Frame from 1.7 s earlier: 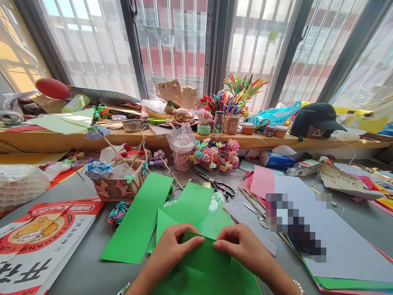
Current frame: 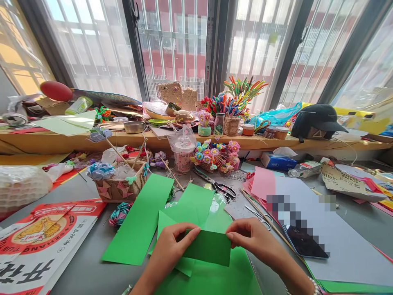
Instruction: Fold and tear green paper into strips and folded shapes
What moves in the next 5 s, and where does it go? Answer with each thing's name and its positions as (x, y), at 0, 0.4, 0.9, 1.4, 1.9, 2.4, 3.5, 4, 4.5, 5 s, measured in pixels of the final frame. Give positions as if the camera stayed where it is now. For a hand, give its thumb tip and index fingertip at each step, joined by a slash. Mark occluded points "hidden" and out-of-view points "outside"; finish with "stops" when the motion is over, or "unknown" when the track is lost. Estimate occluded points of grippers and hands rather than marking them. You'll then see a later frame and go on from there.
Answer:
green paper sheet, torn down to a half: (206, 247) (211, 248) (218, 262) (207, 250) (209, 259) (215, 258) (215, 260) (212, 259) (210, 262) (219, 235)
left hand: (200, 229)/(200, 237) (201, 230)/(204, 236) (202, 234)/(206, 233) (197, 233)/(197, 242) (204, 242)/(205, 248) (200, 234)/(201, 243) (200, 238)/(201, 245) (203, 240)/(205, 248) (203, 240)/(204, 249) (204, 235)/(203, 246)
right hand: (226, 235)/(225, 241) (227, 236)/(223, 239) (218, 246)/(213, 252) (231, 235)/(229, 244) (216, 247)/(212, 252) (219, 244)/(216, 251) (217, 244)/(215, 252) (221, 241)/(219, 248) (213, 246)/(211, 253) (224, 220)/(223, 227)

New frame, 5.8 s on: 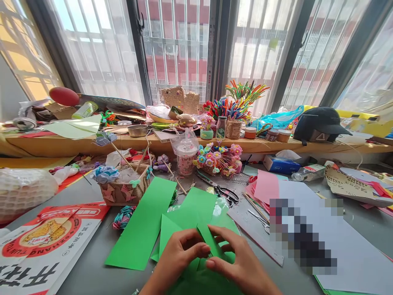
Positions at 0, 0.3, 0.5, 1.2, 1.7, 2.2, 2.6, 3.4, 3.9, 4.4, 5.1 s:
green paper sheet, torn down to a half: (210, 243) (212, 243) (219, 255) (215, 266) (216, 271) (217, 269) (219, 266) (218, 263) (219, 265) (219, 264) (218, 261)
left hand: (210, 245)/(206, 252) (207, 239)/(204, 250) (205, 243)/(200, 257) (209, 245)/(209, 237) (212, 246)/(212, 249) (211, 238)/(210, 244) (213, 238)/(208, 248) (210, 236)/(207, 237) (210, 237)/(209, 240) stops
right hand: (207, 264)/(207, 229) (214, 248)/(206, 228) (222, 236)/(214, 226) (217, 240)/(214, 240) (215, 240)/(215, 246) (217, 234)/(216, 241) (218, 231)/(217, 237) (221, 229)/(219, 240) (219, 230)/(218, 239) (221, 230)/(218, 239) (222, 228)/(219, 238)

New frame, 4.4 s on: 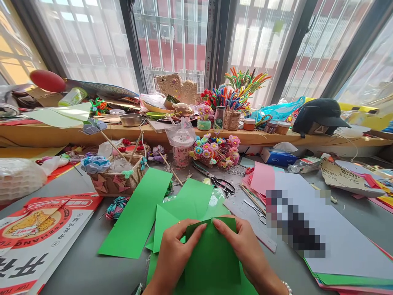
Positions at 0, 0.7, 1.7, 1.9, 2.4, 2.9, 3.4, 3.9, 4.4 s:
green paper sheet, torn down to a half: (212, 252) (212, 250) (212, 245) (212, 245) (211, 241) (209, 237) (208, 234) (210, 232) (210, 226)
left hand: (204, 227)/(204, 229) (205, 227)/(205, 229) (206, 229)/(207, 232) (205, 228)/(206, 231) (205, 228)/(204, 233) (206, 228)/(205, 234) (205, 226)/(204, 230) (207, 230)/(204, 242) (207, 230)/(203, 244)

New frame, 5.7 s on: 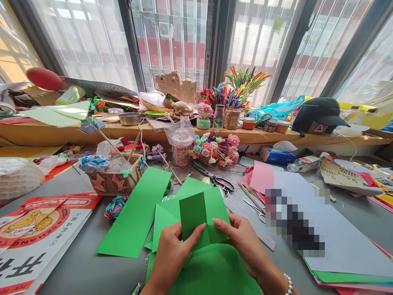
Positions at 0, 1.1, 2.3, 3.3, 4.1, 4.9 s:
green paper sheet, torn down to a half: (204, 219) (205, 214) (204, 209) (191, 212) (155, 240) (155, 240)
green paper half-sheet: hidden hidden hidden (218, 202) (207, 234) (207, 234)
green paper square: (164, 219) (164, 219) (164, 219) (164, 219) hidden (171, 207)
left hand: (205, 226)/(203, 235) (205, 228)/(201, 239) (210, 230)/(209, 242) (207, 230)/(207, 238) (176, 208)/(174, 213) (160, 203)/(157, 202)
right hand: (215, 221)/(209, 223) (214, 220)/(212, 229) (215, 218)/(213, 222) (215, 220)/(215, 224) (220, 226)/(220, 206) (206, 239)/(214, 202)

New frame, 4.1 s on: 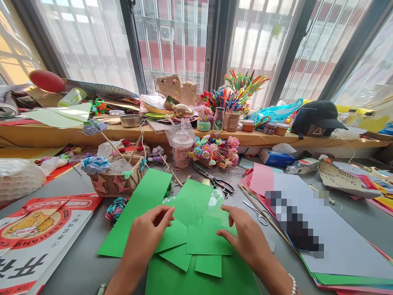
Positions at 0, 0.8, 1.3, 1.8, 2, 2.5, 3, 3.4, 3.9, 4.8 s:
green paper square: hidden (173, 208) (212, 219) (200, 224) (197, 223) (216, 218) (211, 221) (212, 221) (210, 223) (209, 225)
left hand: (177, 209)/(175, 215) (161, 204)/(158, 203) (208, 226)/(209, 230) (194, 212)/(201, 213) (193, 212)/(199, 210) (208, 211)/(216, 208) (203, 212)/(207, 208) (198, 210)/(201, 210) (196, 211)/(198, 215) (194, 209)/(199, 209)
right hand: (221, 228)/(221, 208) (207, 240)/(214, 203) (226, 216)/(220, 203) (223, 231)/(203, 222) (219, 240)/(197, 228) (228, 223)/(219, 199) (228, 226)/(207, 212) (228, 225)/(207, 211) (224, 228)/(204, 214) (227, 235)/(212, 206)

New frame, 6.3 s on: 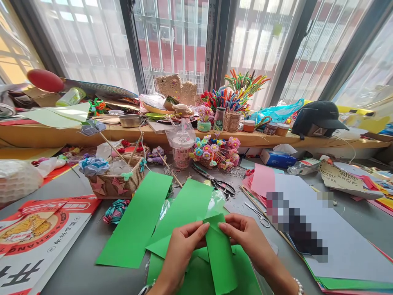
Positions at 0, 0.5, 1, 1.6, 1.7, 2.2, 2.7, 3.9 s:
green paper square: (220, 252) (222, 253) (223, 253) (223, 255) (223, 255) (222, 255) (214, 272) (191, 253)
left hand: (212, 221)/(218, 224) (213, 223)/(220, 225) (215, 225)/(220, 225) (215, 227)/(221, 226) (216, 229)/(221, 227) (217, 230)/(221, 235) (215, 245)/(213, 252) (188, 237)/(177, 248)
right hand: (220, 224)/(218, 227) (221, 225)/(219, 228) (220, 226)/(222, 229) (220, 225)/(228, 233) (220, 226)/(226, 231) (220, 224)/(226, 231) (210, 263)/(218, 264) (226, 243)/(231, 252)

